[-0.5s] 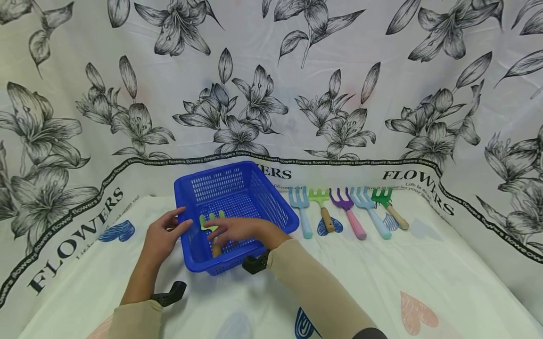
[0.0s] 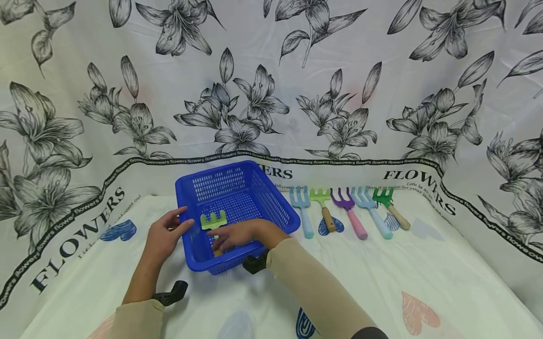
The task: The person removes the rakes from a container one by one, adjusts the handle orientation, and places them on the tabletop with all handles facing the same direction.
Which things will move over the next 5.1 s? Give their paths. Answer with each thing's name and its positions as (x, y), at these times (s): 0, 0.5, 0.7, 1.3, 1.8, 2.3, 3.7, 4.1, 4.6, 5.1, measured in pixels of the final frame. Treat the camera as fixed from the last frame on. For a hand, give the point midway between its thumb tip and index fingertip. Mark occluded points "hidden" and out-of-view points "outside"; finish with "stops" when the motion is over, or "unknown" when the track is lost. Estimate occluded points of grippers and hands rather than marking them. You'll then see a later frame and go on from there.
light green rake with wooden handle: (216, 234) (219, 234) (222, 231) (223, 229) (227, 224) (227, 220) (250, 211) (266, 207) (286, 197) (311, 193)
right hand: (205, 244) (209, 243) (213, 242) (212, 241) (219, 228) (218, 217) (256, 199) (273, 197) (304, 189) (331, 189)

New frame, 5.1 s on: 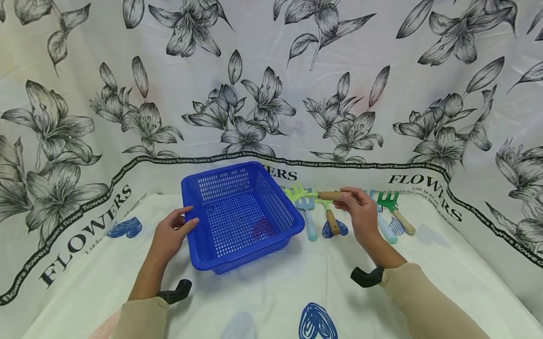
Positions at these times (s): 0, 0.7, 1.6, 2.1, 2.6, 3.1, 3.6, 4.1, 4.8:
light green rake with wooden handle: (316, 195) (350, 202) (386, 203) (403, 206) (419, 209) (428, 216) (426, 215) (423, 215) (422, 214)
right hand: (336, 191) (364, 200) (398, 202) (416, 204) (435, 207) (443, 214) (441, 222) (439, 232) (437, 233)

